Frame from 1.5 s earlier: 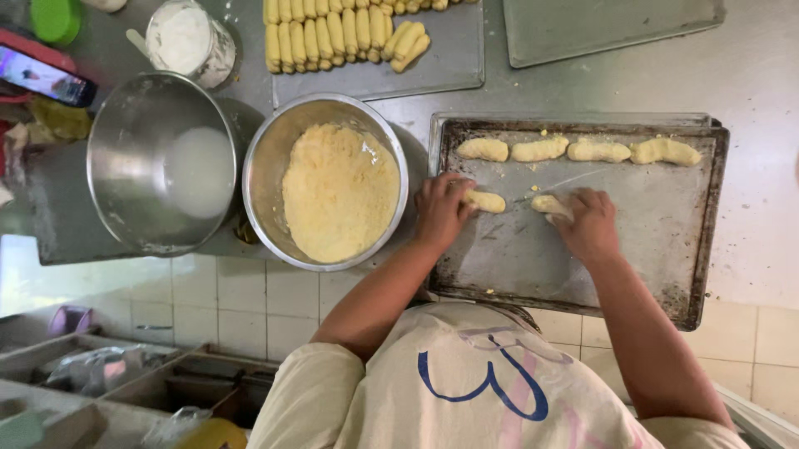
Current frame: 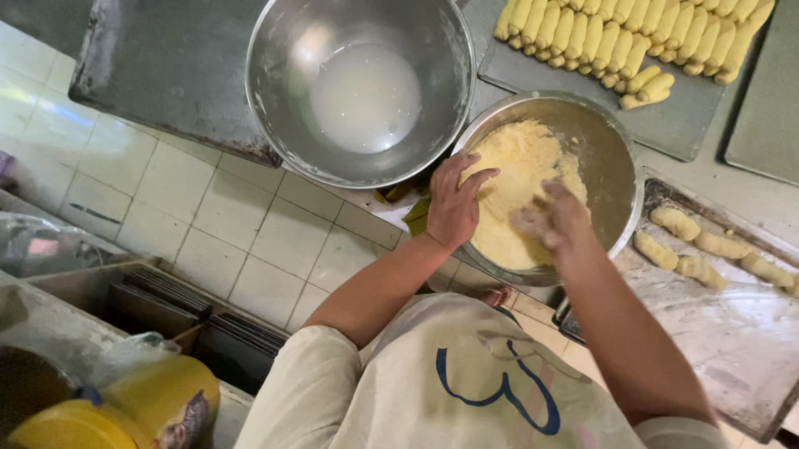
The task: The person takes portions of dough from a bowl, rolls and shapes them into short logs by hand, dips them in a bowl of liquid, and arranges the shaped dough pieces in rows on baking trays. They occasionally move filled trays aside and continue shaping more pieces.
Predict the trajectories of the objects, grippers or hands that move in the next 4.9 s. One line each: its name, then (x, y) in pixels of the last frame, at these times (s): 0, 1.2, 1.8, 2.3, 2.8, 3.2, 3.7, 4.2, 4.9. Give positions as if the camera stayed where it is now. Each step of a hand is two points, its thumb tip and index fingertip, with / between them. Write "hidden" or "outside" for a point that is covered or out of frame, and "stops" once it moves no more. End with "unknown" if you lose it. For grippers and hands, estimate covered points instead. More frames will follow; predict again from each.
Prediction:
crumb-coated dough log: hidden hidden hidden (492, 189) (562, 201) (585, 251) (583, 252) (602, 259) hidden
left hand: (470, 190)/(493, 169) (447, 177)/(474, 162) (451, 186)/(472, 172) (461, 192)/(485, 175) (513, 210)/(538, 194) (603, 265)/(620, 260) (590, 272)/(608, 256) (519, 205)/(533, 184) (545, 58)/(550, 30)
right hand: (544, 190)/(551, 185) (487, 189)/(490, 175) (460, 163)/(469, 129) (500, 207)/(503, 179) (580, 220)/(585, 199) (598, 265)/(616, 247) (633, 270)/(655, 241) (638, 227)/(638, 228) (640, 58)/(637, 68)

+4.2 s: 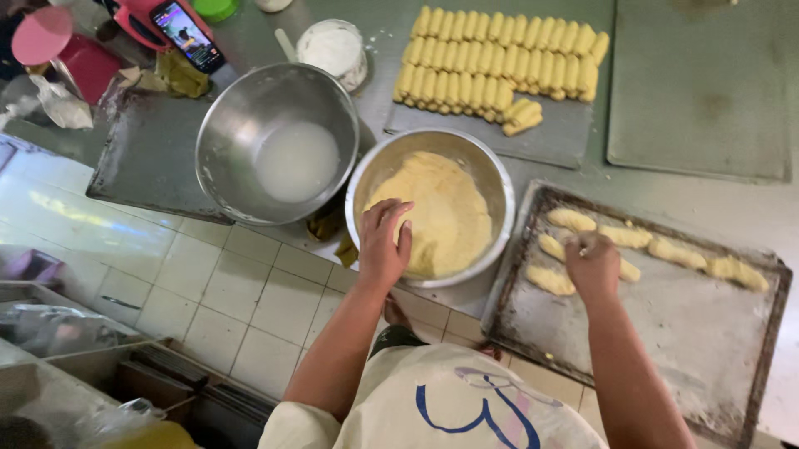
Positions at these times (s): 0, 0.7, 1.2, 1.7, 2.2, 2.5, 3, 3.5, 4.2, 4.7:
large bunch of yellow dough logs: (456, 91) (456, 91) (471, 105) (467, 106) (474, 92) (434, 68) (339, 180) (334, 195) (324, 200) (333, 191)
left hand: (408, 225)/(411, 204) (424, 112)/(425, 93) (431, 87)/(403, 87) (447, 79)/(433, 93) (458, 74)/(449, 63) (415, 51)/(405, 29) (325, 162)/(326, 155) (319, 183)/(314, 166) (304, 183)/(312, 173) (319, 183)/(312, 168)
right hand: (572, 243)/(576, 244) (527, 102)/(535, 110) (507, 100)/(514, 103) (507, 104)/(496, 111) (503, 93)/(495, 83) (458, 59)/(453, 40) (347, 162)/(356, 166) (318, 150)/(317, 151) (298, 150)/(300, 157) (319, 139)/(312, 153)

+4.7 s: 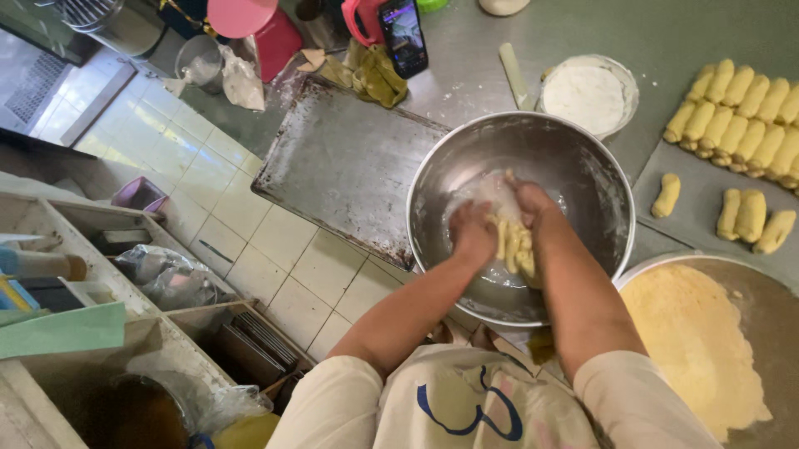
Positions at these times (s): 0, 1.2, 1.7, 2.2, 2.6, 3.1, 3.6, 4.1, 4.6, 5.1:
large bunch of yellow dough logs: (512, 242) (498, 230) (514, 240) (510, 245) (522, 242) (509, 238) (506, 216) (498, 230) (492, 232) (501, 233)
left hand: (492, 223)/(483, 201) (489, 231)/(456, 209) (479, 222)/(469, 196) (481, 219)/(467, 201) (501, 222)/(473, 217) (496, 207)/(493, 209) (510, 217)/(504, 190) (510, 222)/(507, 194) (501, 228)/(503, 198) (506, 235)/(507, 205)
right hand: (504, 172)/(489, 184) (509, 254)/(506, 202) (540, 184)/(540, 183) (516, 201)/(511, 208) (537, 211)/(523, 216) (530, 205)/(510, 210) (523, 195)/(519, 184) (507, 202)/(513, 186) (501, 209)/(511, 196) (511, 224)/(517, 205)

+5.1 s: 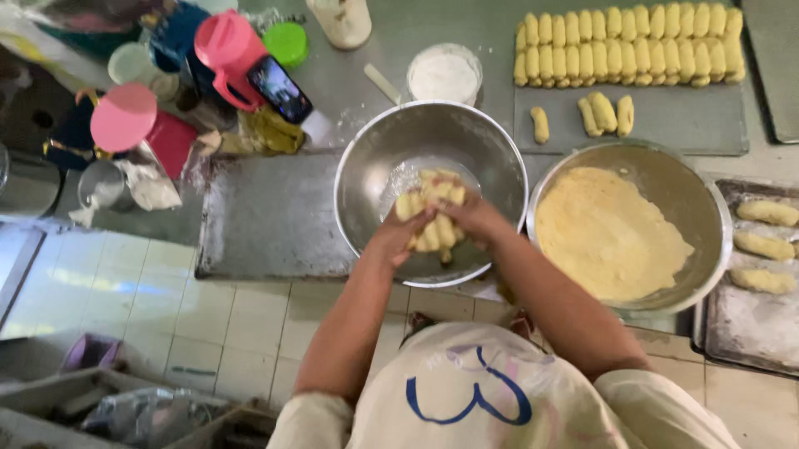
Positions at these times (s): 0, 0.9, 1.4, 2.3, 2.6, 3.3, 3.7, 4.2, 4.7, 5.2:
large bunch of yellow dough logs: (432, 215) (627, 221) stops
handful of wet dough logs: hidden (438, 190) (459, 209) (430, 244) (428, 251) (425, 235) (430, 237) (476, 235) (634, 273) (634, 273)
left hand: (435, 213)/(427, 190) (447, 200)/(440, 172) (449, 222)/(465, 175) (427, 201)/(433, 210) (428, 221)/(429, 222) (419, 207)/(419, 201) (418, 210)/(409, 203) (472, 223)/(455, 208) (424, 199)/(404, 175) (406, 189)/(410, 188)
right hand: (437, 204)/(435, 187) (479, 212)/(481, 206) (464, 238)/(462, 227) (426, 208)/(417, 224) (428, 223)/(423, 238) (424, 213)/(420, 204) (425, 216)/(421, 206) (477, 231)/(469, 208) (634, 246)/(622, 219) (644, 260)/(640, 232)

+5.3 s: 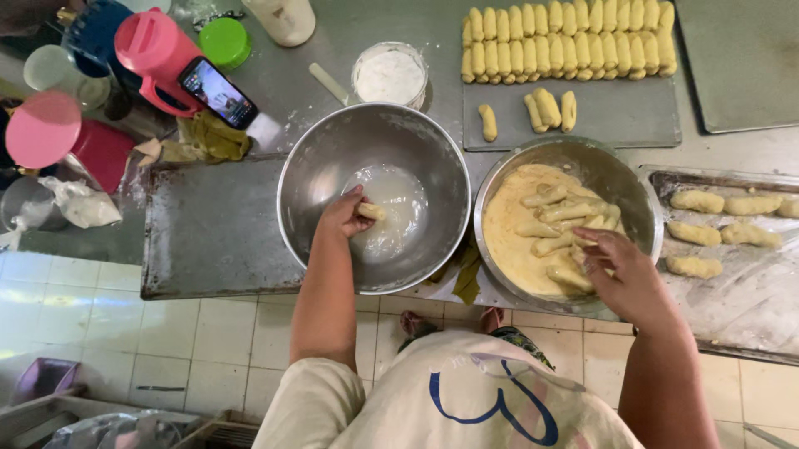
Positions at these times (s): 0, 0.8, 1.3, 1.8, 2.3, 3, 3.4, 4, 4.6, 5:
single wet dough log: (370, 212) (545, 236) hidden hidden hidden hidden hidden hidden hidden hidden
small bunch of yellow dough logs: (549, 110) (549, 110) (544, 111) (533, 102) (392, 200) (398, 232) (398, 232) (409, 236) (401, 223) (384, 211)
left hand: (363, 180)/(367, 184) (548, 238)/(555, 220) (500, 113)/(464, 113) (524, 81)/(504, 94) (389, 195)/(391, 187) (383, 216)/(370, 205) (387, 209)/(370, 201) (405, 247)/(402, 221) (399, 211)/(401, 192) (374, 193)/(371, 177)
right hand: (587, 259)/(579, 232) (571, 104)/(571, 100) (536, 95)/(535, 112) (518, 81)/(505, 94) (391, 195)/(379, 179) (388, 201)/(388, 188) (391, 202)/(406, 184) (422, 254)/(420, 225) (406, 212)/(397, 199) (380, 195)/(381, 175)

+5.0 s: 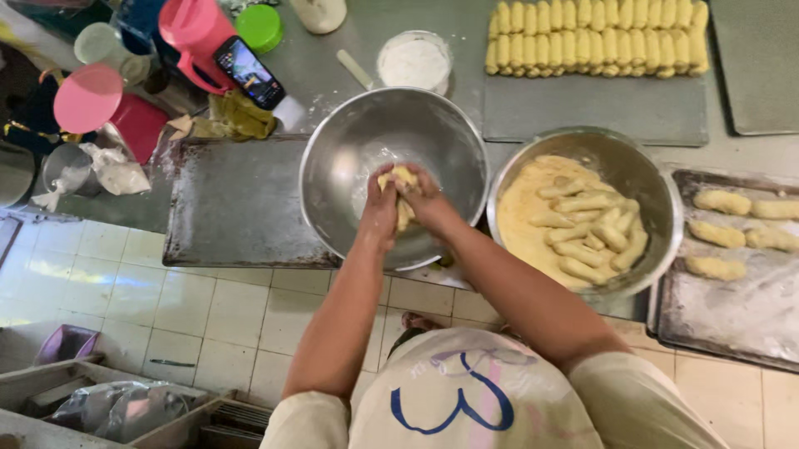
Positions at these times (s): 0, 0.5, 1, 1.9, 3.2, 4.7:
small bunch of yellow dough logs: (401, 193) (402, 208) (526, 188) (533, 194) (533, 194) (550, 184)
olive-yellow cloth: hidden hidden (454, 250) (389, 298) (463, 257) (463, 257)
left hand: (392, 176)/(390, 161) (392, 191)/(390, 180) (509, 190)/(501, 170) (411, 287)/(409, 280) (467, 284)/(448, 253) (505, 268)/(489, 258)
right hand: (398, 176)/(400, 158) (402, 194)/(401, 180) (530, 185)/(527, 169) (420, 284)/(410, 276) (544, 156)/(545, 166) (594, 178)/(599, 175)

